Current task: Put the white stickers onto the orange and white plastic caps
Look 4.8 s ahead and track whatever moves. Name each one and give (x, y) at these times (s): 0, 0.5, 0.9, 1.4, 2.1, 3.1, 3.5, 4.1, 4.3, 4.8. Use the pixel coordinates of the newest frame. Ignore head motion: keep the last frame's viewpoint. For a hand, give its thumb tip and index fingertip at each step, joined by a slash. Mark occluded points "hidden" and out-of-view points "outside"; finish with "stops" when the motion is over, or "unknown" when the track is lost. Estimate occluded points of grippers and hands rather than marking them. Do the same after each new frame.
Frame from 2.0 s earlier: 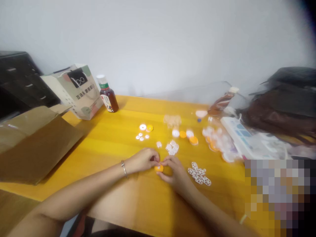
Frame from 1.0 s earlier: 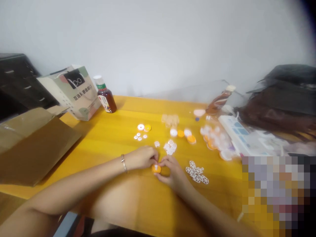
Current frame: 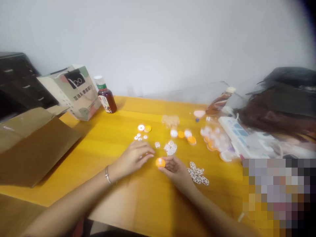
orange plastic cap: (160, 163) (161, 161) (161, 159) (162, 162) (163, 163) (161, 162) (166, 159) stops
white plastic cap: (174, 134) (174, 134) (174, 134) (174, 134) (174, 134) (174, 134) (174, 134) (173, 133) (165, 133) (156, 150)
tiny white round piece: (160, 160) (161, 158) (161, 157) (161, 159) (161, 159) (162, 159) (166, 156) stops
tiny white round piece: hidden hidden hidden (160, 162) (161, 163) (161, 164) (165, 161) stops
left hand: (152, 156)/(154, 155) (149, 153)/(148, 154) (148, 153)/(146, 154) (154, 168)/(159, 166) (155, 170)/(160, 167) (161, 163)/(160, 159) (163, 141)/(166, 139) (174, 134)/(172, 134) (162, 132)/(163, 133) (153, 152)/(157, 144)
right hand: (159, 167)/(163, 161) (160, 166)/(164, 159) (161, 165)/(164, 158) (161, 168)/(164, 160) (161, 168)/(164, 160) (161, 168)/(164, 160) (165, 164)/(169, 156) stops

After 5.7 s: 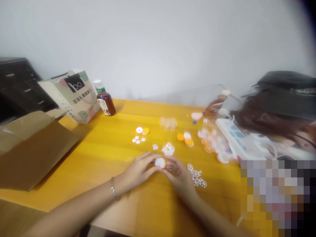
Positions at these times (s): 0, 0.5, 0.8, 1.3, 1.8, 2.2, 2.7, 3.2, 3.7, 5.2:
white plastic cap: (160, 163) (159, 167) (155, 168) (155, 169) stops
bunch of patterned white discs: (197, 176) (197, 176) (197, 176) (197, 176) (193, 175) (180, 160) (178, 158) stops
patterned white disc: hidden hidden hidden hidden hidden hidden hidden (175, 159) (166, 162) (159, 167)
small white plastic insert: (155, 147) (155, 147) (155, 147) (155, 147) (155, 147) (155, 147) (155, 147) (156, 146) (151, 160) (158, 166)
left hand: (161, 168)/(165, 159) (158, 171)/(164, 163) (156, 175)/(161, 165) (153, 172)/(159, 167) (154, 174)/(159, 169) (155, 173)/(160, 169) (155, 159)/(158, 152) (156, 147)/(158, 149) (152, 159)/(153, 157) (157, 167)/(164, 161)
right hand: (161, 169)/(164, 158) (160, 172)/(162, 165) (158, 173)/(164, 164) (191, 146)/(196, 149) (200, 185)/(200, 171) (183, 165)/(187, 160) (183, 158)/(188, 158) (174, 160)/(178, 161) (167, 163)/(168, 165) (163, 168)/(161, 168)

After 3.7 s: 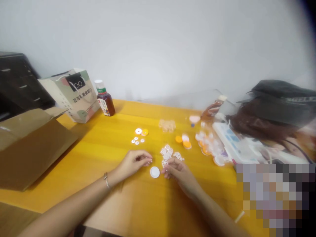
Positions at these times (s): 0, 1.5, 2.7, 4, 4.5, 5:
patterned white disc: (165, 163) (158, 168) (159, 163) (168, 160) (166, 141) (161, 157)
small white plastic insert: (150, 161) (157, 167) (159, 162) hidden hidden hidden
white perforated plastic piece: hidden hidden hidden (167, 146) (159, 132) (160, 151)
left hand: (151, 160)/(152, 159) (156, 168)/(163, 162) (160, 160)/(160, 161) (167, 145)/(168, 146) (155, 133)/(159, 130) (161, 157)/(168, 154)
right hand: (166, 164)/(167, 166) (162, 169)/(160, 170) (162, 167)/(159, 163) (167, 166)/(170, 165) (166, 147)/(169, 149) (159, 165)/(163, 166)

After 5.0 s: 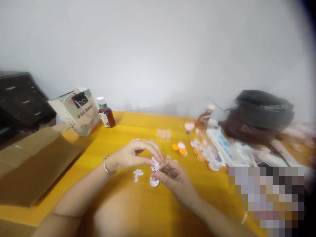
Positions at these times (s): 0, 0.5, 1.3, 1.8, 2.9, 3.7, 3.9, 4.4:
white plastic cap: (154, 182) (154, 182) (154, 182) (154, 182) (154, 182) (154, 176) stops
patterned white disc: (156, 166) (158, 165) (157, 162) (158, 161) (157, 159) (153, 172) stops
white perforated plastic piece: (155, 161) (155, 161) (156, 160) (157, 157) (157, 156) (152, 170) hidden hidden
left hand: (156, 166)/(161, 163) (154, 165)/(162, 163) (153, 162)/(164, 155) (156, 160)/(161, 155) (156, 157)/(162, 152) (151, 170)/(153, 172) stops
right hand: (154, 173)/(159, 174) (158, 171)/(161, 172) (159, 163)/(159, 171) (158, 167)/(159, 167) (158, 159)/(158, 164) unknown

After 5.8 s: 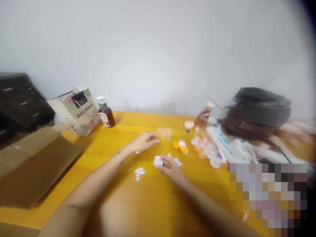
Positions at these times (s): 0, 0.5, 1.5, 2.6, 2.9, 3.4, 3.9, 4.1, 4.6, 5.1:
clear plastic cover: hidden (157, 130) (157, 157) (156, 160) stops
left hand: (158, 141)/(158, 140) (159, 130)/(158, 128) (158, 160)/(159, 155) (158, 160)/(158, 156) (158, 162)/(160, 159) (153, 163)/(163, 156) (155, 163)/(162, 154) (156, 161)/(161, 158) (156, 161)/(158, 156) (156, 159)/(161, 157)
right hand: (156, 166)/(157, 159) (157, 167)/(156, 158) (157, 165)/(156, 162) (156, 167)/(154, 165) (155, 169)/(154, 166) (156, 168)/(155, 167) (156, 169)/(154, 165) stops

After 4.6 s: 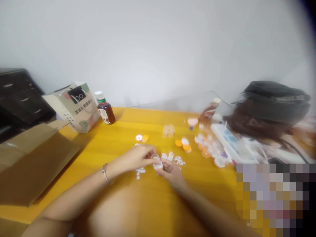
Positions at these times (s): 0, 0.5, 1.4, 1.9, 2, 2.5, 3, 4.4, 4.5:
orange plastic cap: hidden hidden (161, 171) (161, 165) (161, 165) (164, 164) (163, 162) hidden hidden
white plastic cap: (158, 166) (158, 165) (161, 168) (162, 162) (161, 161) (164, 161) (163, 159) (214, 157) (215, 157)
clear plastic cover: (157, 160) (157, 159) (160, 163) (162, 156) (162, 156) (162, 155) (161, 154) (214, 152) (214, 152)
left hand: (157, 160)/(160, 155) (157, 159)/(163, 156) (163, 160)/(160, 159) (162, 166)/(162, 162) (162, 164)/(163, 163) (164, 162)/(164, 161) (163, 160)/(164, 158) (132, 153)/(135, 147) (131, 152)/(134, 146)
right hand: (156, 169)/(155, 164) (157, 167)/(155, 162) (161, 168)/(159, 171) (165, 164)/(158, 167) (165, 163)/(159, 167) (167, 158)/(160, 159) (167, 160)/(161, 161) (206, 157)/(213, 155) (206, 157)/(215, 154)

